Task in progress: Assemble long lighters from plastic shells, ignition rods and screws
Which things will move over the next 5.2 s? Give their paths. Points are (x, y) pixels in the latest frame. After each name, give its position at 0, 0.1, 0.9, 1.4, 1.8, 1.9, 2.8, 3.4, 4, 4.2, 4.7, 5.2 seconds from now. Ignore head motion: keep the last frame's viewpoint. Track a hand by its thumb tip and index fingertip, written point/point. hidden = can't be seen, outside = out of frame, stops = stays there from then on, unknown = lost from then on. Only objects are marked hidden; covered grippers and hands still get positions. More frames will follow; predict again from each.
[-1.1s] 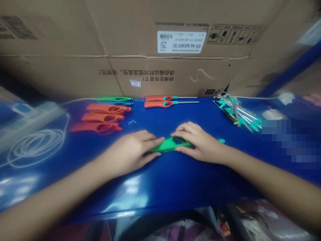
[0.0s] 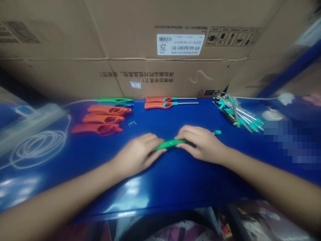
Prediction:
green long lighter: (172, 143) (172, 144) (173, 138) (174, 144) (172, 148) (173, 146) (167, 132) (163, 129) (171, 138) stops
left hand: (164, 151)/(167, 145) (165, 152)/(168, 147) (162, 146)/(164, 139) (167, 155)/(167, 141) (168, 157)/(169, 146) (168, 156)/(168, 146) (156, 140)/(155, 135) (152, 136)/(151, 130) (160, 147)/(161, 140) (159, 146)/(160, 139) (162, 145)/(158, 147) (162, 148)/(161, 145)
right hand: (178, 145)/(175, 142) (178, 146)/(177, 143) (184, 139)/(187, 136) (180, 149)/(174, 140) (178, 151)/(172, 146) (177, 150)/(172, 144) (189, 130)/(189, 120) (196, 123)/(195, 122) (186, 138)/(185, 136) (186, 140)/(182, 133) (186, 138)/(183, 135) (187, 141)/(184, 139)

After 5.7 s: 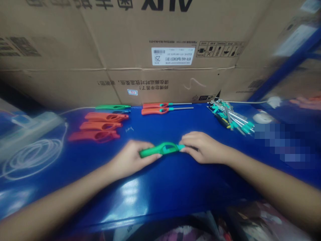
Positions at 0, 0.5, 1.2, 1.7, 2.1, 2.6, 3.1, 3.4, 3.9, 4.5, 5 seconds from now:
green long lighter: (166, 148) (166, 144) (169, 147) (171, 154) (164, 158) (177, 155) (180, 153) stops
black and yellow screwdriver: (224, 122) (224, 122) (209, 116) (200, 112) (152, 135) (175, 119) (189, 120) (185, 124) (186, 124) (186, 125) (183, 129)
small silver screw: hidden hidden hidden hidden (126, 131) (146, 136) (160, 141) (157, 147) (157, 148) (159, 149) (158, 156)
left hand: (161, 156)/(157, 157) (158, 154)/(158, 148) (152, 153)/(156, 145) (153, 164)/(156, 156) (154, 167)/(154, 160) (164, 169)/(167, 153) (160, 147)/(166, 147) (158, 145)/(164, 145) (157, 150)/(162, 144) (160, 148)/(162, 147) (164, 161)/(161, 162)
right hand: (181, 149)/(181, 151) (180, 144)/(178, 144) (203, 118)/(206, 114) (196, 115)/(194, 114) (152, 136)/(152, 137) (181, 109)/(180, 112) (194, 105)/(190, 114) (190, 108)/(186, 117) (190, 109)/(186, 118) (191, 109)/(187, 118) (187, 113)/(184, 124)

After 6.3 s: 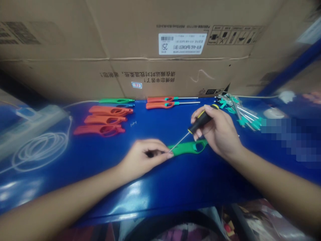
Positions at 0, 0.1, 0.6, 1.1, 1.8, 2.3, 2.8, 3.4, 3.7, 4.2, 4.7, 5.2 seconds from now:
black and yellow screwdriver: (198, 124) (198, 124) (199, 126) (201, 122) (197, 125) (196, 127) (193, 128) (190, 130) (196, 111) (206, 113) (204, 116) (197, 124)
left hand: (172, 157)/(173, 156) (172, 157)/(173, 156) (172, 155)/(172, 155) (173, 156)/(172, 146) (171, 153)/(173, 148) (172, 157)/(175, 146) (173, 157)/(175, 146) (174, 158)/(176, 146) (175, 152)/(173, 144) (173, 152)/(173, 151) (174, 154)/(172, 151) (174, 159)/(176, 145)
right hand: (203, 105)/(198, 118) (203, 106)/(198, 118) (202, 114)/(197, 116) (191, 133)/(204, 101) (190, 138)/(201, 96) (188, 141)/(196, 103) (185, 143)/(192, 107) (181, 139)/(179, 107) (185, 121)/(191, 85) (198, 116)/(210, 83) (194, 122)/(207, 86) (186, 132)/(192, 99)

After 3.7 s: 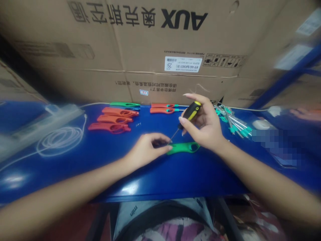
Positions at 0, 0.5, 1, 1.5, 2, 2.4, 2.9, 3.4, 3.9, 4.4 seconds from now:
black and yellow screwdriver: (188, 115) (195, 117) (194, 119) (188, 125) (185, 127) (184, 126) (189, 134) (183, 126) (183, 127) (187, 127)
left hand: (172, 148)/(171, 143) (171, 148)/(170, 147) (171, 149)/(170, 148) (171, 155)/(174, 143) stops
right hand: (180, 121)/(185, 97) (190, 119)/(198, 97) (187, 123)/(196, 99) (181, 131)/(186, 106) (178, 134)/(181, 111) (177, 134)/(180, 109) (185, 134)/(179, 122) (191, 127)/(180, 110) (181, 131)/(176, 117) (185, 126)/(183, 111)

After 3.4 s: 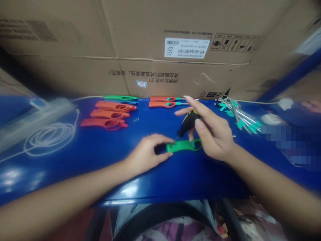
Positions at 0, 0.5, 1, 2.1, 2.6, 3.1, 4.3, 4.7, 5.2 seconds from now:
black and yellow screwdriver: (188, 123) (187, 124) (192, 124) (189, 127) (185, 124) (190, 126) (187, 130) (185, 124) (184, 125)
right hand: (197, 124)/(185, 103) (185, 129)/(179, 112) (190, 122)/(187, 104) (184, 129)/(181, 114) (192, 127)/(181, 107) (185, 129)/(183, 113) (194, 128)/(182, 108) (192, 124)/(182, 105) (187, 129)/(179, 108)

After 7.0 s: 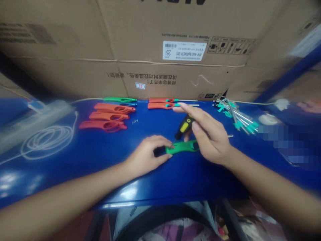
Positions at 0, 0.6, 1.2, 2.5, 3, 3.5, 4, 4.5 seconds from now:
green long lighter: (186, 147) (186, 147) (186, 147) (185, 148) (183, 149) (184, 148) (184, 148) (179, 150)
black and yellow screwdriver: (184, 127) (186, 129) (183, 129) (180, 135) (183, 136) (184, 133) (184, 132) (179, 134)
right hand: (193, 127)/(177, 110) (184, 131)/(181, 118) (187, 133)/(176, 114) (189, 134)/(171, 124) (180, 141)/(175, 129) (180, 139)/(178, 125) (184, 136)/(173, 116) (176, 139)/(166, 127)

